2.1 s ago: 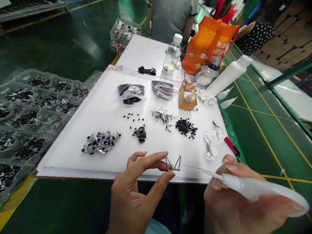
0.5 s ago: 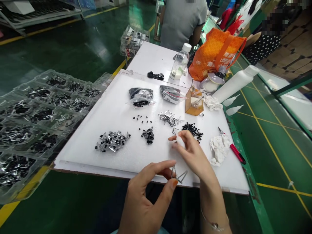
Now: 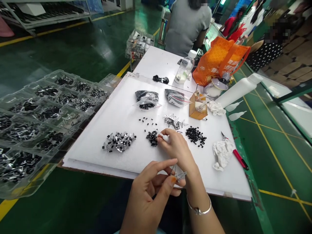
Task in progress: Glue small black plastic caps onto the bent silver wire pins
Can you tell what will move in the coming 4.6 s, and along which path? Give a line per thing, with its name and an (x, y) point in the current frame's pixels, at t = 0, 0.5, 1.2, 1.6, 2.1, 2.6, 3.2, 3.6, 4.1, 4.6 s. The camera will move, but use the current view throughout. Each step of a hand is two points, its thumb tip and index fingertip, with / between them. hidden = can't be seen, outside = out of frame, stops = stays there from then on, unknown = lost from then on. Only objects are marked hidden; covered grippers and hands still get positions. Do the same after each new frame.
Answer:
small needle-tip glue bottle: (165, 138) (195, 154) (212, 167) (212, 171) (215, 173) (217, 177) (215, 180) (212, 180) (212, 178) (212, 177)
bent silver wire pin: (177, 174) (167, 161) (172, 157) (179, 160) (182, 160) (186, 164) (189, 165) (191, 167) stops
small black plastic cap: hidden (184, 144) (201, 159) (200, 162) (200, 163) (198, 168) (194, 170) (189, 171) stops
left hand: (175, 172)/(179, 162) (166, 161)/(168, 150) (171, 157)/(172, 147) (177, 162)/(180, 158) (179, 160)/(184, 158) (185, 166)/(189, 165) (188, 168)/(191, 168) (189, 171)/(193, 168) stops
right hand: (159, 138)/(159, 139) (183, 144)/(178, 140) (202, 159)/(201, 157) (201, 162)/(201, 159) (198, 164)/(203, 163) (198, 168)/(203, 169) (191, 170)/(196, 171) (188, 172)/(192, 174) (188, 170)/(192, 171) (188, 169)/(195, 171)

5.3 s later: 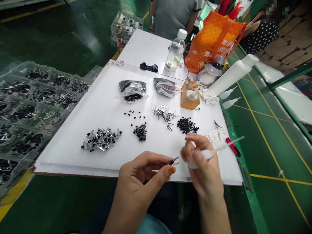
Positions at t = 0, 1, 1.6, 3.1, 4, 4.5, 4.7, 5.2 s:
small needle-tip glue bottle: (201, 157) (231, 121) (223, 153) (213, 147) (207, 168) stops
bent silver wire pin: (174, 161) (160, 160) (161, 158) (159, 161) (170, 159) stops
small black plastic cap: (171, 162) (156, 158) (156, 156) (153, 154) (162, 155) stops
left hand: (175, 164)/(174, 162) (159, 158)/(156, 161) (159, 154)/(156, 158) (161, 155)/(157, 153) (169, 158)/(166, 144) (171, 158)/(170, 146) (172, 158)/(169, 147) (172, 160)/(165, 146)
right hand: (192, 147)/(188, 138) (248, 94)/(232, 104) (230, 130)/(216, 139) (195, 138)/(194, 136) (201, 163)/(198, 160) (195, 165)/(198, 163) (195, 160)/(191, 156) (197, 163)/(197, 164)

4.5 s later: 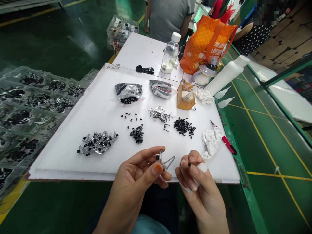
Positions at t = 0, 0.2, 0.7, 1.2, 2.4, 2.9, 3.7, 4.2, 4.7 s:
small needle-tip glue bottle: (201, 169) (200, 170) (200, 170) (202, 178) (195, 176) (192, 172) (204, 95) (222, 126) (211, 149)
bent silver wire pin: (166, 162) (166, 162) (165, 161) (169, 165) (172, 167) (166, 161) (141, 155) (147, 159) (153, 158)
small black plastic cap: (157, 157) (158, 158) (157, 158) (161, 166) hidden (160, 163) (134, 158) (140, 162) (146, 160)
small black plastic cap: (190, 164) (189, 162) (191, 164) (187, 167) (176, 165) (172, 161) (148, 155) (154, 157) (159, 157)
thin metal applicator rod: hidden hidden hidden hidden hidden hidden (185, 87) (198, 116) (181, 145)
left hand: (166, 159)/(165, 148) (166, 160)/(164, 149) (166, 161)/(160, 148) (164, 168)/(166, 154) (164, 173)/(177, 162) (162, 164)/(162, 152) (139, 159)/(134, 147) (144, 164)/(141, 152) (149, 163)/(147, 151)
right hand: (189, 166)/(193, 164) (190, 160)/(186, 157) (191, 164)/(192, 164) (184, 166)/(188, 169) (175, 165)/(182, 159) (175, 162)/(181, 148) (190, 87)/(190, 94) (231, 100)/(219, 108) (216, 128)/(204, 136)

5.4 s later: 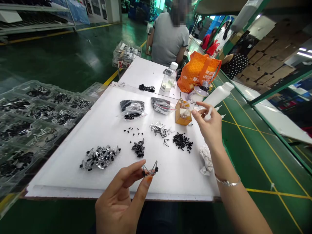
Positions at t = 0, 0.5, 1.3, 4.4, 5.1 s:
small needle-tip glue bottle: (208, 117) (196, 186) (197, 187) hidden (242, 186)
bent silver wire pin: (150, 170) (174, 182) (182, 185) hidden hidden
bent silver wire pin: (166, 142) (166, 142) (166, 142) (166, 142) (164, 153)
small black plastic cap: (156, 169) (178, 181) (185, 185) hidden hidden
left hand: (148, 173)/(142, 164) (165, 189)/(175, 179) (170, 192)/(186, 183) (131, 142)/(134, 132) (166, 144)/(166, 145)
right hand: (192, 110)/(194, 104) (177, 191)/(175, 178) (181, 190)/(181, 187) (220, 168)/(211, 157) (252, 169)/(237, 163)

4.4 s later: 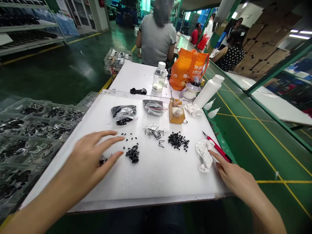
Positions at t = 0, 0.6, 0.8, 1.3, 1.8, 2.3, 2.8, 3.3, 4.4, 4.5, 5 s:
small needle-tip glue bottle: hidden (241, 180) (222, 168) (211, 174) (229, 166) (232, 168) (236, 169) (234, 214) (225, 206) stops
bent silver wire pin: (161, 144) (158, 156) (156, 161) (152, 176) (147, 175) (152, 176) (154, 175) (164, 183) stops
crumpled white tissue: (204, 155) (204, 155) (205, 154) (194, 159) stops
left hand: (122, 150)/(124, 138) (161, 145)/(161, 147) (161, 145)/(160, 153) (149, 168)/(156, 167) (148, 176)/(143, 165) (150, 179)/(146, 167) (151, 176)/(146, 166) (165, 186)/(161, 172) (163, 187)/(162, 173) (163, 186)/(161, 173) (164, 189)/(161, 174)
right hand: (219, 163)/(210, 153) (248, 161)/(234, 157) (247, 155)/(231, 145) (206, 162)/(208, 151) (214, 163)/(219, 155) (234, 161)/(216, 162) (234, 159)/(221, 163) outside/(195, 197) (252, 223)/(199, 191) (253, 226)/(200, 192) (251, 221)/(200, 189)

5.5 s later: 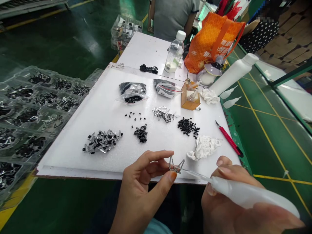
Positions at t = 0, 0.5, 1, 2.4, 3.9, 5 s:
small needle-tip glue bottle: (252, 197) (249, 194) (257, 199) (262, 196) (154, 122) (170, 126)
bent silver wire pin: (176, 166) (175, 165) (175, 166) (174, 164) (159, 169) (160, 167)
left hand: (175, 168)/(174, 155) (174, 168)/(172, 155) (175, 169)/(173, 157) (173, 167)/(170, 153) (159, 168)/(160, 156) (160, 168)/(161, 156)
right hand: (292, 227)/(221, 177) (288, 218)/(217, 174) (303, 230)/(225, 178) outside/(232, 180) (149, 124)/(149, 125) (156, 127)/(159, 129)

